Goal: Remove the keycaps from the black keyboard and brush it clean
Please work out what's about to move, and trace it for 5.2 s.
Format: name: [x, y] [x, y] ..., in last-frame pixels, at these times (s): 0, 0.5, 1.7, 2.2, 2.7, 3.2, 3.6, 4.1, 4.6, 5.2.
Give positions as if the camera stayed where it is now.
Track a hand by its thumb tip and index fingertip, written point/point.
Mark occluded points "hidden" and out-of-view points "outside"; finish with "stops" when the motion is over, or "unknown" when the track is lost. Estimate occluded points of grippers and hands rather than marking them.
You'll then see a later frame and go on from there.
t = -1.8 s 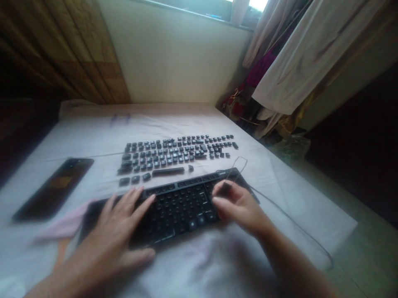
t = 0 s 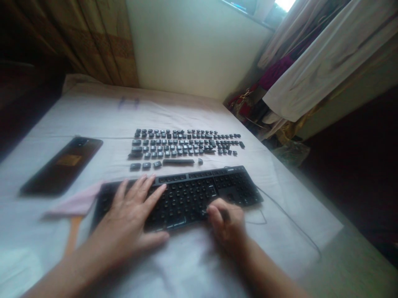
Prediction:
wire keycap puller with black handle: [228, 215] [239, 204] [208, 233] [210, 232] [188, 220] [220, 162] [223, 170] [227, 180] [231, 192] [257, 171]
black keycap: hidden [211, 210] [173, 212] [177, 201] [170, 215] [208, 159] stops
left hand: [162, 229]/[165, 187] [162, 230]/[164, 187] [173, 214]/[168, 229] [169, 213]/[159, 231] [170, 213]/[162, 230] [167, 211]/[170, 214] [166, 212]/[169, 217] [165, 212]/[166, 214] stops
right hand: [212, 205]/[210, 221] [225, 194]/[216, 210] [186, 224]/[181, 226] [184, 205]/[181, 209] [174, 220]/[167, 211] [210, 164]/[205, 159] [207, 163]/[205, 159] [208, 164]/[205, 158] [224, 203]/[222, 199] [243, 163]/[225, 174]

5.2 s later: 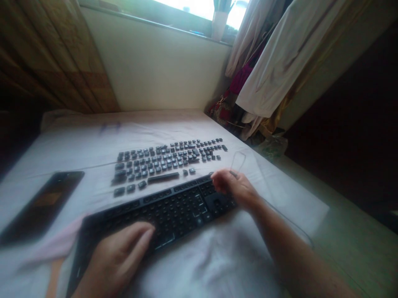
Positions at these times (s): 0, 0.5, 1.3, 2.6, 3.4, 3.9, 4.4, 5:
wire keycap puller with black handle: [233, 175] [221, 198] [209, 210] [220, 222] [204, 218] [195, 221] hidden hidden
black keycap: [199, 221] [199, 221] hidden [194, 226] [175, 224] [176, 220] [199, 167] [199, 169]
left hand: [151, 237]/[152, 235] [151, 239]/[155, 234] [153, 235]/[158, 234] [174, 248]/[172, 227] [170, 234]/[170, 227] [170, 236]/[171, 222] [166, 230]/[171, 213] [165, 230]/[172, 213]
right hand: [218, 169]/[207, 182] [204, 199]/[209, 209] [196, 205]/[199, 215] [199, 215]/[203, 234] [196, 212]/[184, 213] [182, 227]/[177, 223] [199, 168]/[200, 166] [198, 169]/[198, 165]

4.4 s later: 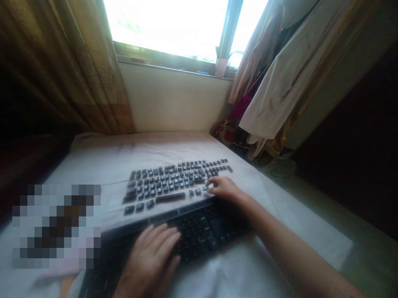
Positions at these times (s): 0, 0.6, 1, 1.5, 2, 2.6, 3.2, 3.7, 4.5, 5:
wire keycap puller with black handle: hidden hidden hidden hidden [239, 205] [233, 226] [228, 233] [237, 226] [214, 229] [234, 229]
black keycap: hidden hidden hidden hidden hidden hidden hidden [217, 243] [213, 238] [210, 234]
left hand: [172, 253]/[178, 234] [171, 252]/[178, 234] [167, 251]/[179, 236] [169, 253]/[180, 237] [181, 268]/[183, 236] [182, 267]/[182, 232] [183, 265]/[182, 232] [183, 267]/[181, 232] [191, 245]/[191, 239] [188, 258]/[189, 248]
right hand: [206, 188]/[207, 186] [205, 189]/[204, 185] [198, 196]/[190, 194] [195, 188]/[193, 193] [230, 198]/[228, 211] [220, 225]/[221, 231] [216, 232]/[217, 236] [220, 222]/[223, 238] [200, 224]/[200, 237] [218, 223]/[217, 235]

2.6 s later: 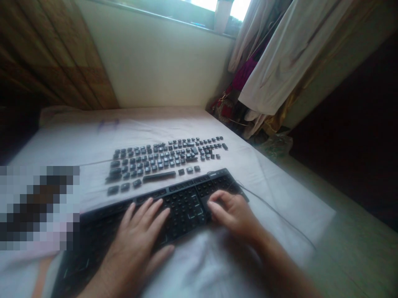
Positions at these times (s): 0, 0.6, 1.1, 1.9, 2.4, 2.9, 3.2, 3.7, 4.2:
wire keycap puller with black handle: [223, 204] [218, 210] [227, 203] [202, 209] [223, 207] [224, 214] [202, 230] [218, 161] hidden
black keycap: hidden hidden [205, 220] [201, 216] [199, 213] [201, 206] [182, 226] [205, 164] [202, 166]
left hand: [169, 242]/[170, 211] [170, 241]/[169, 211] [170, 242]/[169, 211] [176, 225]/[176, 218] [172, 238]/[173, 228] [175, 242]/[177, 229] [173, 241]/[174, 228] [171, 235]/[172, 209] [163, 237]/[168, 205]
right hand: [209, 204]/[210, 208] [204, 210]/[206, 213] [209, 200]/[212, 215] [185, 204]/[186, 217] [206, 202]/[205, 214] [210, 207]/[203, 216] [188, 232]/[182, 223] [205, 169]/[202, 166] [205, 171]/[203, 167]

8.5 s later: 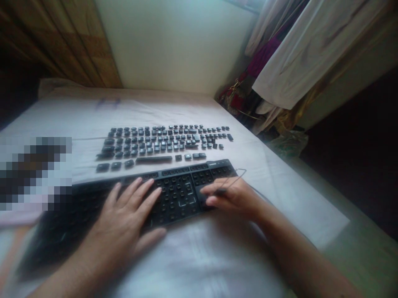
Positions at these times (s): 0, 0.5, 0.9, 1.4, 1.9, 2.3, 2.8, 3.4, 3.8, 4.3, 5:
wire keycap puller with black handle: [222, 191] [222, 192] [235, 175] [228, 192] [225, 195] [225, 200] [215, 201] [224, 177] hidden hidden [237, 173]
black keycap: hidden hidden [206, 193] [201, 203] [193, 204] [191, 205] [194, 199] [207, 171] [210, 152] stops
left hand: [161, 226]/[160, 191] [161, 225]/[160, 190] [161, 224]/[160, 190] [191, 214]/[189, 193] [193, 204]/[189, 202] [189, 203]/[184, 200] [186, 206]/[188, 202] [184, 211]/[187, 185] [174, 217]/[187, 186] [175, 216]/[181, 183] [175, 219]/[175, 182]
right hand: [205, 202]/[203, 201] [205, 203]/[207, 208] [216, 181]/[212, 193] [210, 198]/[203, 204] [204, 198]/[197, 207] [202, 200]/[197, 209] [196, 205]/[188, 194] [209, 178]/[205, 176] [212, 155]/[209, 153] [210, 156]/[208, 152] [220, 183]/[220, 188]

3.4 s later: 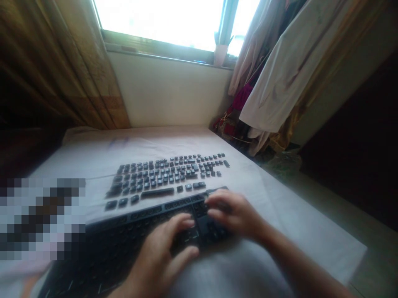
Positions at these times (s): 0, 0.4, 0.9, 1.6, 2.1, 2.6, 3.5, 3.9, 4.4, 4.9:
wire keycap puller with black handle: [223, 207] hidden hidden [234, 202] [233, 219] [220, 220] [239, 201] [221, 213] [216, 225] [207, 227]
black keycap: [206, 201] [210, 180] [209, 183] stops
black keycap: hidden hidden hidden [217, 234] [217, 234] [217, 231] [219, 224] [206, 234] [196, 244] [197, 234]
left hand: [189, 246]/[190, 217] [180, 253]/[190, 217] [180, 253]/[184, 214] [181, 256]/[179, 214] [182, 255]/[180, 213] [182, 256]/[180, 214] [184, 255]/[180, 213] [190, 253]/[190, 221] [189, 247]/[194, 247] [186, 240]/[191, 236]
right hand: [209, 209]/[205, 206] [212, 183]/[209, 181] [210, 183]/[208, 180] [219, 213]/[221, 218] [222, 232]/[220, 234] [214, 230]/[217, 237] [228, 211]/[226, 216] [208, 226]/[210, 233] [201, 238]/[201, 246] [202, 236]/[197, 228]

